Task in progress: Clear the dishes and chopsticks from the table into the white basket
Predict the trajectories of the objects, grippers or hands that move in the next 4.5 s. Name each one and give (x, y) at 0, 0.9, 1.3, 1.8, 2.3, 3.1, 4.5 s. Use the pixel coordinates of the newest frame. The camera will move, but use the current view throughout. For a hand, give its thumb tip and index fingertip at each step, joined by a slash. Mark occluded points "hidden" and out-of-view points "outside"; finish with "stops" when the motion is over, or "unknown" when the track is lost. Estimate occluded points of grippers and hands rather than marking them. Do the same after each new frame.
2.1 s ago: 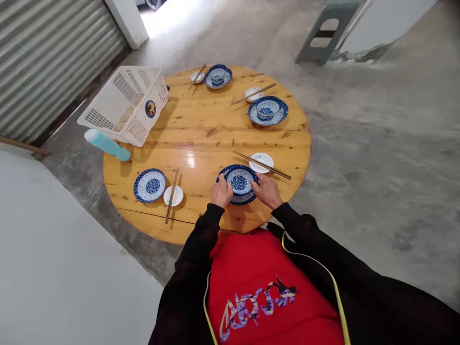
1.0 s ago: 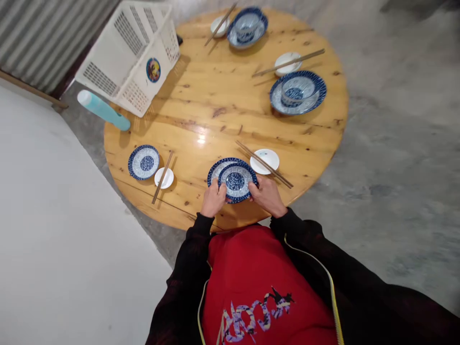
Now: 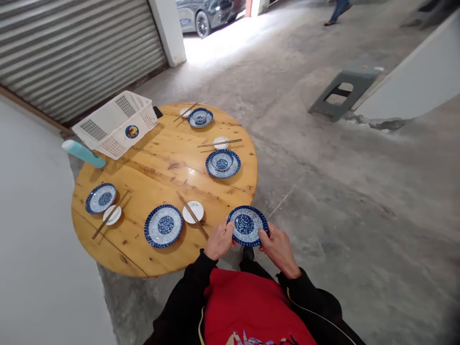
blue and white patterned bowl: (247, 225) (224, 159) (224, 162) (225, 145) (257, 101) (205, 104) (204, 96)
left hand: (232, 220)/(236, 226) (216, 165)/(216, 166) (217, 164)/(211, 164) (218, 151)/(216, 153) (252, 105)/(250, 109) (204, 108)/(201, 114) (203, 98)/(198, 106)
right hand: (260, 226)/(261, 234) (232, 155)/(231, 156) (232, 157)/(233, 158) (229, 140)/(235, 143) (261, 99)/(264, 102) (208, 102)/(211, 102) (205, 92)/(204, 96)

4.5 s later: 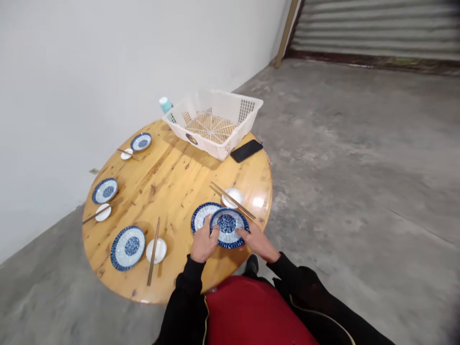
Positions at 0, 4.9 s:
blue and white patterned bowl: (229, 226) (189, 126)
left hand: (216, 225)/(213, 214) (279, 220)/(272, 214)
right hand: (237, 230)/(233, 227) (285, 160)/(274, 169)

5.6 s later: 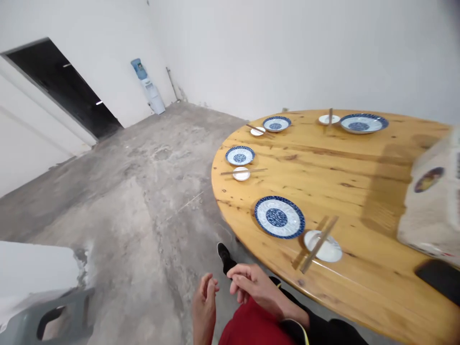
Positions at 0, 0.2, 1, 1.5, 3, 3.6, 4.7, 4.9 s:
blue and white patterned plate: (363, 124) (363, 124) (363, 124) (363, 124) (363, 124) (363, 124) (363, 124) (390, 115)
left hand: (213, 277)/(214, 275) (199, 230)/(200, 229) (178, 170)/(181, 176) (183, 145)/(186, 148) (255, 92)/(256, 97) (298, 78)/(296, 84) (381, 109)/(378, 108) (387, 104)/(384, 104)
right hand: (227, 281)/(224, 282) (210, 238)/(210, 243) (184, 167)/(184, 171) (181, 142)/(182, 147) (249, 88)/(248, 93) (286, 79)/(284, 84) (307, 86)/(302, 95) (306, 88)/(303, 95)

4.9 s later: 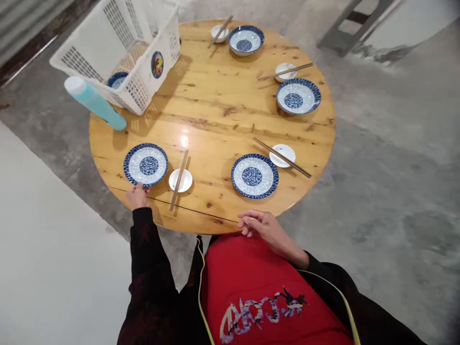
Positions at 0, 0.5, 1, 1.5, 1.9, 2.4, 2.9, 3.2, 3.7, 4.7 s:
blue and white patterned plate: (146, 165) (222, 174) (255, 182) (250, 179) (247, 178) (256, 182) (296, 176) (324, 167) (389, 129) (300, 97)
left hand: (141, 182)/(143, 183) (208, 189)/(208, 195) (239, 188)/(238, 198) (235, 184)/(235, 194) (233, 181)/(229, 185) (243, 183)/(241, 193) (280, 175)/(277, 185) (311, 162)/(308, 172) (380, 129)/(385, 138) (293, 102)/(292, 105)
right hand: (240, 216)/(238, 217) (263, 171)/(258, 179) (280, 181)/(284, 189) (274, 178)/(278, 186) (272, 174)/(274, 179) (284, 176)/(292, 182) (340, 171)/(341, 183) (375, 161)/(372, 173) (453, 108)/(454, 121) (328, 73)/(336, 79)

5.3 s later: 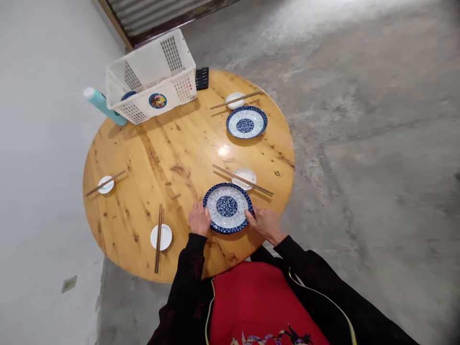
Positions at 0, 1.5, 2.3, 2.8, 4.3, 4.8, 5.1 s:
blue and white patterned plate: (227, 207) (260, 217) (349, 185) (293, 132) (250, 127) stops
left hand: (204, 207)/(204, 206) (233, 212)/(232, 219) (305, 180)/(305, 189) (271, 145)/(274, 151) (241, 139)/(235, 143) stops
right hand: (246, 211)/(252, 215) (282, 224)/(286, 234) (380, 191)/(388, 206) (312, 122)/(322, 130) (255, 116)/(248, 117) (253, 113)/(257, 117) (255, 112)/(260, 113)

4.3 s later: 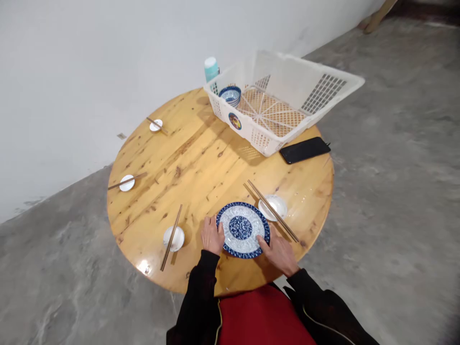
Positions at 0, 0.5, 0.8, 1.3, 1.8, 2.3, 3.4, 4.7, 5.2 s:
blue and white patterned plate: (241, 229) (243, 224) (242, 227) (249, 254) (353, 267) outside (298, 75) (275, 124) (273, 124)
left hand: (219, 222)/(217, 216) (221, 220)/(222, 218) (221, 221)/(222, 219) (222, 241)/(225, 233) (314, 262)/(300, 250) (404, 214)/(389, 220) (280, 94)/(283, 95) unknown
right hand: (259, 234)/(265, 225) (258, 230)/(260, 237) (257, 232)/(262, 240) (272, 257)/(274, 265) (410, 257)/(403, 268) outside (308, 71)/(317, 68) (286, 119)/(287, 115) (284, 119)/(286, 116)

